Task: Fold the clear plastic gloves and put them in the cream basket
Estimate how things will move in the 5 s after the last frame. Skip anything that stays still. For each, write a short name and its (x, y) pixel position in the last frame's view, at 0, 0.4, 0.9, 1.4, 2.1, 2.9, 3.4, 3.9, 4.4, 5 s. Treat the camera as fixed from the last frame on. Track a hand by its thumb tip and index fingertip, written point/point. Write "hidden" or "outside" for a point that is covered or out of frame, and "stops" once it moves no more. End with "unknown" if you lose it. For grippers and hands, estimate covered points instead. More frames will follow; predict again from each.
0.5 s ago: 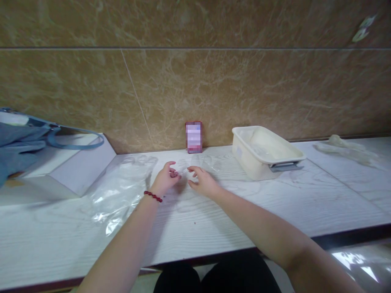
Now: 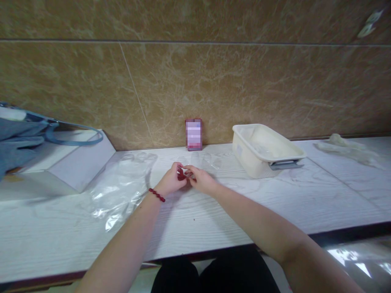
left hand: (187, 180)/(185, 168) (171, 173)/(174, 169) (179, 180)/(182, 176) (179, 185)/(181, 176) (180, 187)/(180, 171) (180, 182)/(179, 171) (181, 181)/(180, 171) (180, 180)/(179, 171) (173, 203)/(177, 197) (176, 209)/(179, 206)
right hand: (192, 179)/(183, 169) (195, 177)/(189, 179) (195, 177)/(191, 178) (200, 176)/(196, 178) (219, 164)/(219, 165) (211, 158)/(210, 158) (208, 158)/(203, 156) (217, 166)/(214, 167) (217, 170)/(212, 170) (217, 176)/(213, 175)

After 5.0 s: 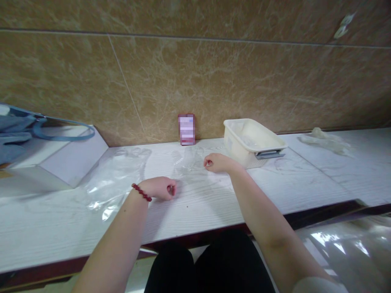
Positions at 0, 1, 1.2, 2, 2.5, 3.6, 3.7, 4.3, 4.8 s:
clear plastic glove: (189, 169) (190, 166) (190, 164) (188, 158) (189, 159) (188, 161) (188, 161) (189, 161) (192, 160)
left hand: (170, 198)/(174, 196) (177, 180)/(179, 174) (176, 176)/(176, 177) (175, 157)/(175, 159) (176, 160)/(177, 158) (171, 163)/(173, 155) (171, 161)/(173, 154) (185, 167)/(186, 160) (184, 167)/(181, 159)
right hand: (208, 168)/(205, 167) (209, 171)/(205, 171) (210, 170)/(206, 170) (203, 158)/(203, 158) (203, 157)/(204, 156) (204, 158)/(203, 159) (204, 158)/(204, 158) (191, 165)/(191, 157) (206, 166)/(203, 161)

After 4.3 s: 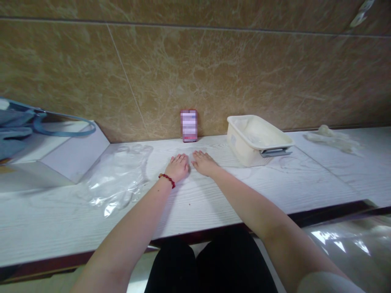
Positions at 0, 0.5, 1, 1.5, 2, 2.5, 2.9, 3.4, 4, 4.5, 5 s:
clear plastic glove: (191, 158) (194, 158) (196, 157) (196, 155) (189, 144) (184, 163) (185, 161) (185, 157) (187, 160) (189, 154) (189, 150)
left hand: (187, 165)/(188, 157) (185, 164)/(182, 156) (196, 169)/(197, 170) (196, 165)/(196, 163) (183, 148)/(187, 148) (175, 157)/(180, 154) (175, 155)/(181, 152) (176, 160)/(180, 150) (177, 156)/(180, 152) (181, 160)/(181, 150) (185, 154)/(179, 143)
right hand: (193, 162)/(193, 154) (208, 163)/(205, 158) (212, 168)/(209, 165) (207, 162)/(205, 159) (210, 141)/(204, 139) (193, 164)/(195, 167) (195, 155)/(195, 159) (198, 155)/(195, 151) (200, 154)/(201, 152) (201, 146)/(200, 148) (195, 152)/(191, 153)

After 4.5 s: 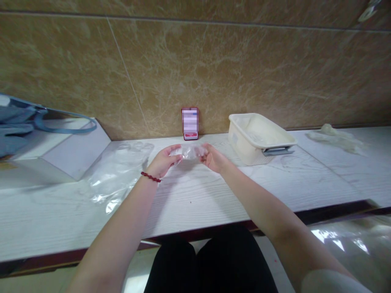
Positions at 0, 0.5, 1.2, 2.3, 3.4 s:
clear plastic glove: (191, 152) (191, 148) (192, 159) (192, 159) (207, 138)
left hand: (183, 158)/(182, 148) (187, 152)/(181, 141) (187, 155)/(187, 157) (188, 158)/(187, 155) (188, 158)/(184, 144)
right hand: (203, 144)/(202, 147) (196, 150)/(193, 152) (192, 157)/(193, 158) (200, 156)/(198, 153) (216, 133)/(214, 138)

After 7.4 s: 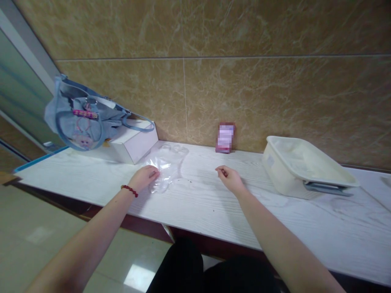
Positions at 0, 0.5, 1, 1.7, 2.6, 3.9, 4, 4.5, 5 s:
clear plastic glove: (165, 167) (163, 169) (178, 160) (207, 184) (227, 166) (224, 153) (226, 154) (218, 173) (220, 180)
left hand: (159, 174)/(159, 175) (155, 162)/(155, 162) (164, 149)/(170, 150) (196, 168)/(200, 173) (215, 164)/(217, 152) (216, 140)/(216, 139) (215, 146)/(214, 144) (205, 185)/(207, 186) (202, 199)/(207, 200)
right hand: (218, 171)/(216, 171) (218, 172)/(215, 172) (221, 166)/(211, 168) (227, 168)/(221, 167) (239, 160)/(240, 161) (233, 148)/(237, 141) (231, 159)/(233, 146) (230, 193)/(224, 191) (231, 205)/(228, 205)

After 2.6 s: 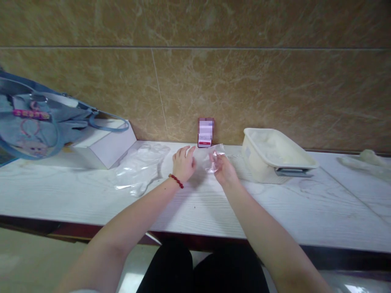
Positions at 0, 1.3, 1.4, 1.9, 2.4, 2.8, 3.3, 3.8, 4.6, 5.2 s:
clear plastic glove: (205, 161) (200, 147) (200, 148) (194, 169) (197, 176) (200, 158) (204, 126) (200, 156) (197, 185) (195, 176)
left hand: (194, 159)/(196, 147) (193, 136)/(193, 134) (191, 141)/(190, 139) (184, 183)/(186, 183) (182, 197)/(187, 198) (190, 149)/(192, 153) (194, 114)/(197, 114) (191, 165)/(193, 165) (179, 192)/(184, 188) (178, 169)/(177, 171)
right hand: (217, 154)/(218, 154) (210, 142)/(213, 134) (208, 153)/(210, 140) (209, 187)/(204, 186) (211, 199)/(209, 199) (212, 152)/(212, 153) (219, 119)/(217, 120) (214, 169)/(210, 168) (217, 202)/(215, 194) (202, 187)/(202, 172)

